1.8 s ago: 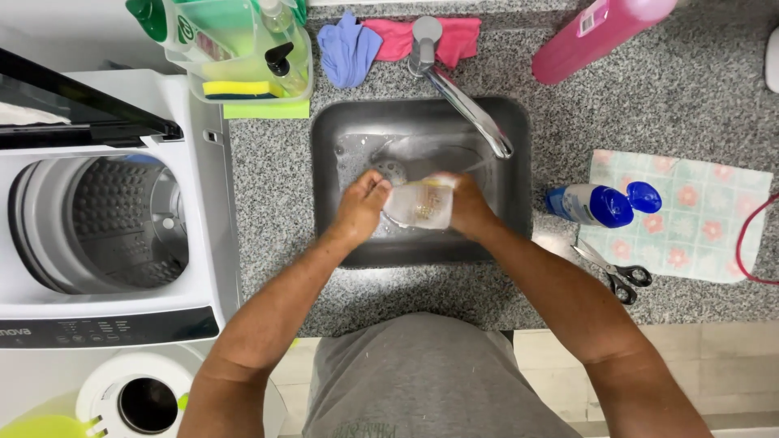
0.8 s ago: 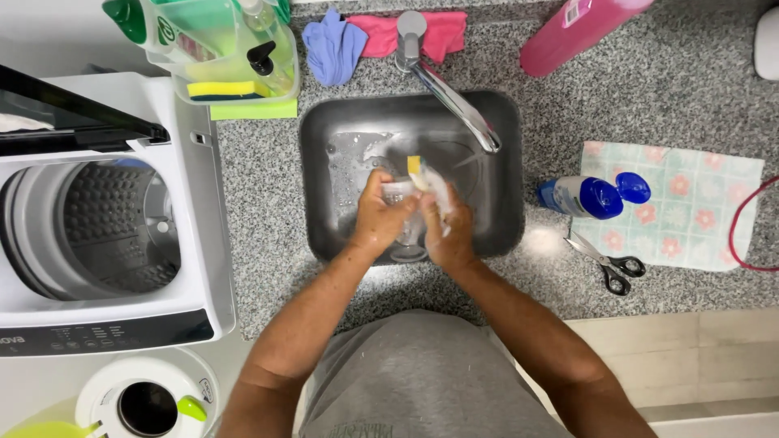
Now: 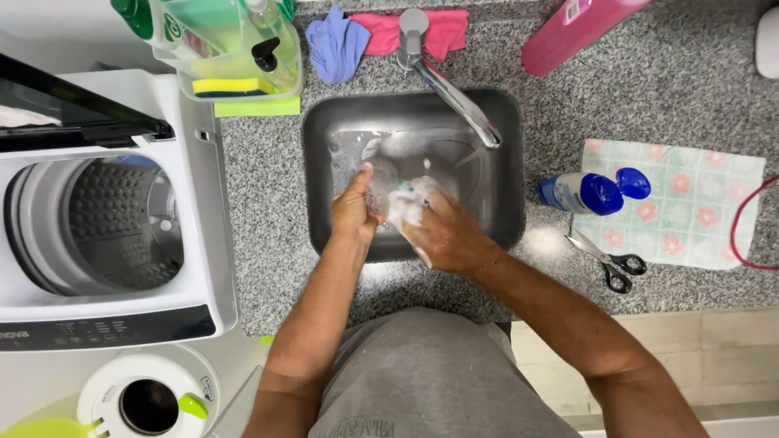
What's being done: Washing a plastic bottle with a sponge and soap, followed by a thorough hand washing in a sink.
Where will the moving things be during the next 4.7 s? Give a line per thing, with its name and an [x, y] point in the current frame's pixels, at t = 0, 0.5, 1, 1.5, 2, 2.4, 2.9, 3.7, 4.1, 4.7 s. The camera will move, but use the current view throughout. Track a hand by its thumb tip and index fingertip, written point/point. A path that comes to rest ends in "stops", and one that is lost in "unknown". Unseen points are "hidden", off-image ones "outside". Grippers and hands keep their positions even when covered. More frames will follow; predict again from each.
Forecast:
clear footed drinking glass: [386, 191] [396, 187] [410, 205] [425, 214] [420, 198] [426, 219] [421, 204] [409, 213] [424, 180] [449, 159]
yellow and green sponge: [409, 198] [428, 168] [432, 177] [439, 184] [432, 178] [439, 196] [453, 206] [438, 198] [463, 218] [467, 224]
left hand: [370, 166]/[371, 187] [381, 169]/[382, 183] [437, 213]/[411, 221] [453, 225]/[423, 200] [445, 219]/[411, 172] [437, 261]/[420, 203] [406, 208]/[403, 190] [381, 195]/[383, 203] [396, 167]/[401, 178] [423, 151]/[429, 148]
right hand: [398, 230]/[391, 216] [420, 169]/[426, 162] [419, 181]/[421, 187] [412, 183]/[416, 183] [427, 182]/[426, 176] [428, 218]/[427, 195] [440, 195]/[446, 203] [430, 208]/[427, 199] [462, 207]/[457, 202] [472, 154]/[473, 165]

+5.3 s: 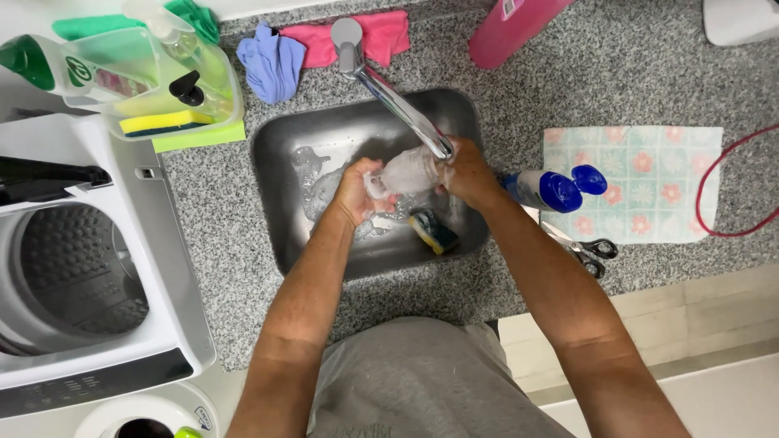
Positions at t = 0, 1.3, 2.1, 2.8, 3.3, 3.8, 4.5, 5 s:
clear footed drinking glass: [407, 173] [386, 165] [447, 173] [415, 167] [405, 169] stops
left hand: [379, 160]/[387, 168] [379, 182]/[368, 164] [425, 141]/[426, 139] [395, 148]/[399, 140] [375, 158]/[385, 153] [378, 162]/[386, 150] [375, 156]/[384, 160] [376, 162]/[382, 165]
right hand: [433, 161]/[431, 165] [408, 128]/[400, 136] [467, 187]/[467, 175] [436, 156]/[431, 165] [430, 176]/[430, 178] [426, 182]/[423, 180] [421, 168]/[423, 170] [427, 179]/[425, 187]

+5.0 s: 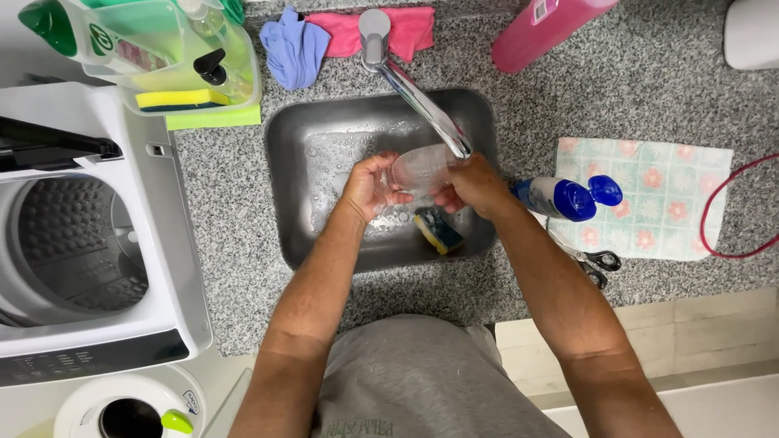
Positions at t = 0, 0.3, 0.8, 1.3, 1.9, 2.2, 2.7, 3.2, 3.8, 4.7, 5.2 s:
clear footed drinking glass: [420, 170] [430, 176] [435, 166] [433, 159] [439, 147] [439, 157] [450, 150] [435, 164] [432, 165] [424, 160] [412, 187]
left hand: [390, 155]/[396, 159] [392, 161]/[403, 171] [380, 148]/[389, 160] [394, 152]/[411, 172] [429, 139]/[443, 147] [424, 147]/[442, 155] [424, 145]/[439, 151] [403, 147]/[408, 162] [427, 146]/[426, 146] [433, 150]/[420, 149] [423, 178]/[393, 174]
right hand: [441, 176]/[438, 185] [453, 171]/[446, 182] [456, 165]/[461, 178] [454, 155]/[460, 166] [459, 160]/[459, 157] [464, 131]/[462, 135] [447, 141]/[461, 127] [412, 169]/[432, 153] [441, 177]/[457, 164] [441, 157]/[429, 179] [410, 222]/[423, 194]

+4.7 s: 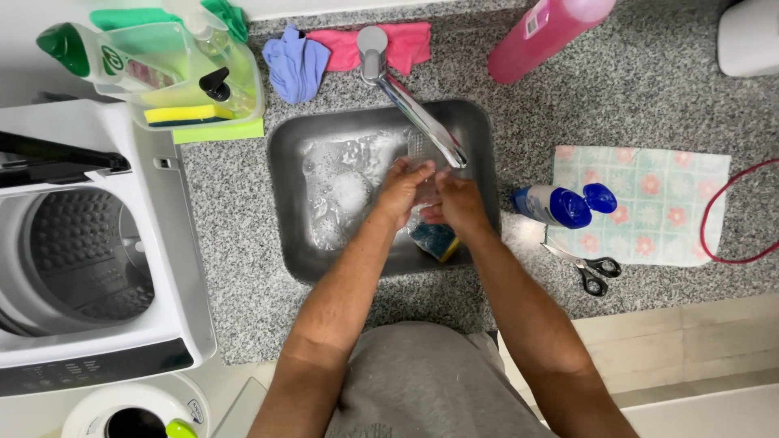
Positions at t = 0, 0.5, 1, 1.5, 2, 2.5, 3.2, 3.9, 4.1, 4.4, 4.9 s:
clear footed drinking glass: [422, 170] [411, 196] [405, 196] [404, 208] [410, 206] [435, 216] [480, 208] [653, 198] [641, 202] [648, 208] [648, 208]
left hand: [431, 160]/[419, 159] [423, 187]/[394, 183] [419, 199]/[381, 184] [417, 205]/[386, 184] [386, 192]/[389, 206] [366, 227]/[340, 204] [380, 235]/[364, 223] [434, 244]/[426, 239] [442, 246]/[434, 241] [489, 246]/[478, 233] [515, 242]/[502, 226]
right hand: [440, 167]/[428, 188] [410, 231]/[423, 204] [402, 236]/[419, 213] [398, 247]/[422, 222] [420, 238]/[420, 200] [450, 251]/[441, 226] [504, 263]/[537, 247] [676, 227]/[692, 199] [655, 234]/[680, 198] [612, 235]/[645, 196] [569, 226]/[577, 209]

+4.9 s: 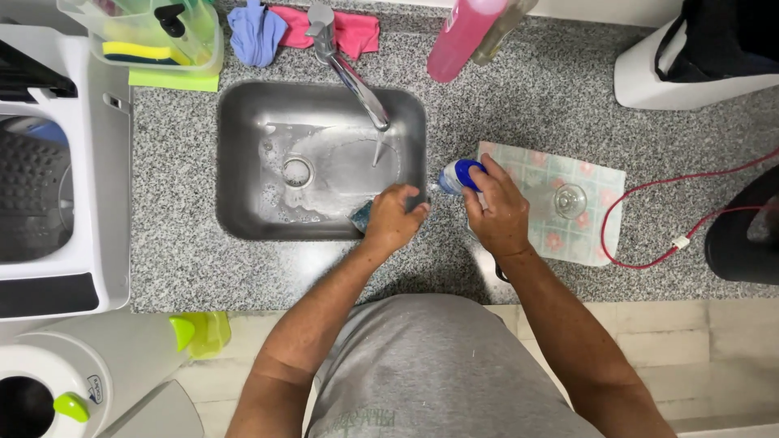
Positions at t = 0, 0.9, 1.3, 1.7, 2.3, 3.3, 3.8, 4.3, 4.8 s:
white shampoo bottle with blue cap: [459, 178] [430, 157] [387, 149] [379, 162] [375, 162] [365, 159] [379, 170] [374, 166] [367, 159]
left hand: [428, 209]/[420, 197] [385, 197]/[380, 191] [347, 138]/[350, 142] [357, 129]/[352, 135] [359, 133]/[346, 137] [349, 132]/[340, 139] [364, 140]/[351, 146] [359, 136]/[352, 146] [355, 133]/[345, 140]
right hand: [466, 185]/[471, 167] [426, 145]/[451, 117] [384, 131]/[408, 122] [357, 147]/[379, 139] [364, 134]/[379, 137] [366, 123]/[374, 139] [373, 132]/[386, 146] [365, 129]/[378, 146] [355, 146]/[380, 132]

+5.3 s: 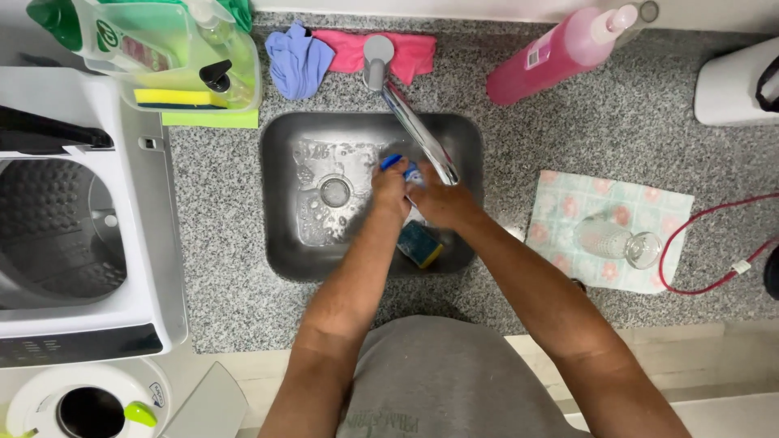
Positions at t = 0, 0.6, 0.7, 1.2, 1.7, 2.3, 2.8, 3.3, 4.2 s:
white shampoo bottle with blue cap: [411, 179] [430, 200] [420, 193] [427, 178] [415, 184] [415, 206] [438, 217] [435, 239] [585, 201]
left hand: [407, 160]/[396, 158] [430, 172]/[429, 174] [420, 170]/[415, 171] [430, 174]/[415, 164] [418, 151]/[394, 165] [398, 188]/[400, 192] [412, 210]/[406, 207] [385, 228]/[377, 221] [365, 240]/[358, 231]
right hand: [412, 184]/[427, 178] [434, 173]/[430, 183] [427, 187]/[429, 191] [425, 172]/[431, 174] [425, 204]/[434, 181] [427, 221]/[441, 212] [439, 237]/[463, 213] [433, 257]/[444, 231] [591, 213]/[624, 202]

